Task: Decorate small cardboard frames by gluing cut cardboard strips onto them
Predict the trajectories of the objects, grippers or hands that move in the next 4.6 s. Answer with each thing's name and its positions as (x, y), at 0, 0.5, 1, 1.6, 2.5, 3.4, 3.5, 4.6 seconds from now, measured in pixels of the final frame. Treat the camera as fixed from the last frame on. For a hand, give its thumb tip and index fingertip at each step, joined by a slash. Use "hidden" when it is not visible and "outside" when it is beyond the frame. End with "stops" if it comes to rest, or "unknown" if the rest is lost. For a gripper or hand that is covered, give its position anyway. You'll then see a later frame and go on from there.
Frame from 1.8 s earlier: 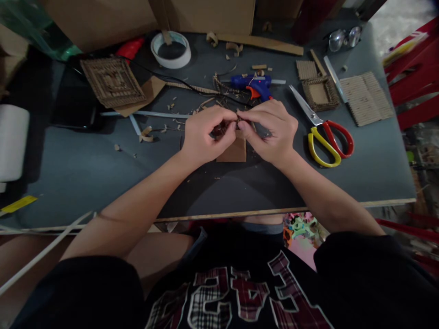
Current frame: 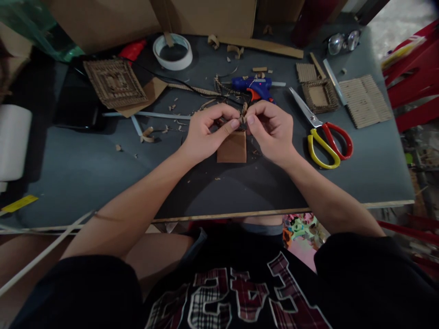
corrugated cardboard strip: (243, 114) (247, 127) (240, 113) (242, 112) (252, 141) (232, 122) (240, 118) (235, 131)
left hand: (243, 122)/(238, 124) (246, 131)/(243, 132) (246, 129)/(239, 122) (241, 120)/(237, 117) (253, 143)/(249, 141) (245, 128)/(243, 120) (236, 118)/(234, 115) (228, 136)/(227, 129)
right hand: (247, 115)/(243, 123) (258, 113)/(248, 129) (245, 116)/(241, 118) (243, 116)/(240, 120) (257, 114)/(269, 136) (243, 121)/(241, 123) (244, 118)/(244, 122) (251, 133)/(247, 135)

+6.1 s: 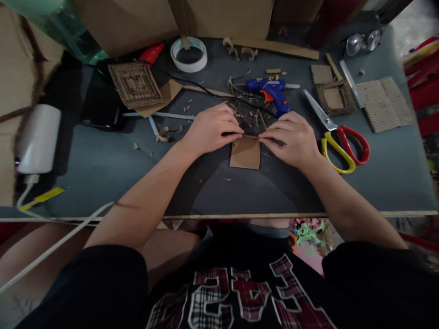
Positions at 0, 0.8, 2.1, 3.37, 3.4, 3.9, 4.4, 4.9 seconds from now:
corrugated cardboard strip: (250, 136) (252, 134) (264, 143) (240, 95) (241, 96) (228, 88) (235, 94) (226, 90)
red and yellow scissors: (333, 131) (333, 131) (333, 131) (331, 131) (332, 131) (359, 127) (326, 151) (292, 159)
left hand: (243, 135)/(243, 134) (244, 131)/(242, 130) (262, 163)/(249, 165) (251, 116)/(247, 127) (250, 115)/(245, 126) (244, 107)/(234, 121) (250, 115)/(244, 126) (245, 109)/(241, 120)
right hand: (261, 138)/(257, 139) (264, 136)/(260, 138) (273, 138)/(262, 139) (334, 157)/(342, 145) (334, 158)/(342, 146) (340, 146)/(339, 155) (326, 174)/(309, 175) (307, 192)/(282, 178)

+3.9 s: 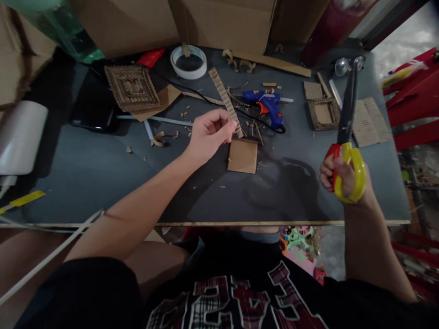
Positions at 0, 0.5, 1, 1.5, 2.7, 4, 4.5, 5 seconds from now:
corrugated cardboard strip: (226, 101) (232, 107) (224, 103) (226, 105) (222, 103) (226, 104) (228, 105) (229, 108)
red and yellow scissors: (344, 143) (315, 164) (284, 171) (279, 169) (277, 171) hidden (278, 172) (277, 175)
left hand: (241, 121)/(230, 131) (246, 128)/(240, 136) (242, 122)/(237, 131) (241, 122)/(239, 129) (240, 121)/(236, 129) (240, 122)/(240, 128) (245, 124)/(241, 136) (254, 138)/(245, 143)
right hand: (328, 160)/(326, 167) (313, 188)/(299, 186) (296, 205)/(275, 187) (283, 196)/(278, 191) (281, 199)/(277, 192) unknown

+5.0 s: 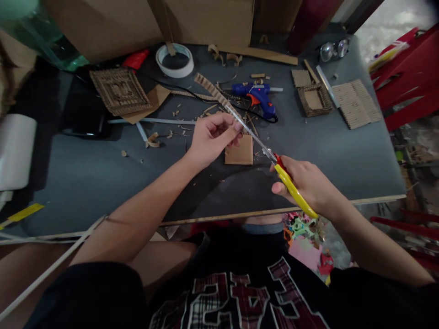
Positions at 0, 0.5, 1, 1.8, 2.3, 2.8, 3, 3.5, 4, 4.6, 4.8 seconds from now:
corrugated cardboard strip: (219, 98) (221, 99) (223, 98) (227, 102) (228, 104) (232, 108) (232, 109) (230, 109) (238, 118) stops
left hand: (247, 125)/(239, 133) (248, 123)/(241, 132) (244, 118)/(238, 130) (243, 116)/(243, 123) (243, 118)/(244, 126) (243, 115)/(235, 127) (245, 116)/(235, 130) (241, 111)/(233, 126) (248, 120)/(236, 134) (251, 125)/(240, 136) (251, 124)/(239, 135)
right hand: (266, 181)/(274, 176) (272, 175)/(283, 182) (269, 175)/(284, 184) (273, 183)/(279, 180) (268, 177)/(287, 184) unknown

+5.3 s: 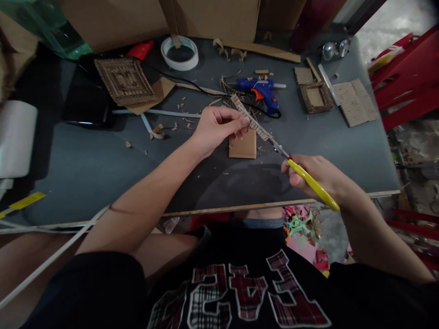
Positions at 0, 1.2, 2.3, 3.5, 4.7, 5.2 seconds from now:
corrugated cardboard strip: (250, 117) (250, 119) (253, 120) (256, 124) (248, 125) (250, 124)
left hand: (258, 118)/(245, 127) (258, 116)/(245, 128) (255, 113)/(246, 125) (256, 114)/(246, 125) (254, 112)/(244, 123) (251, 110)/(245, 120)

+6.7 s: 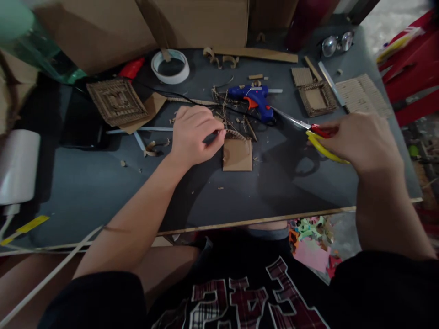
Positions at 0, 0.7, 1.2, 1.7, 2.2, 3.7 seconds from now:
corrugated cardboard strip: (233, 134) (239, 140) (239, 143) (239, 137) (252, 128) (246, 141)
left hand: (222, 129)/(219, 132) (227, 136)/(225, 140) (230, 145)/(231, 147) (226, 137)/(226, 135) (226, 134)/(227, 132) (231, 133)/(228, 134)
right hand: (311, 135)/(320, 128) (255, 146)/(250, 146) (247, 148)/(243, 148) (249, 142)/(257, 144) (254, 143)/(256, 145) (249, 139)/(245, 134)

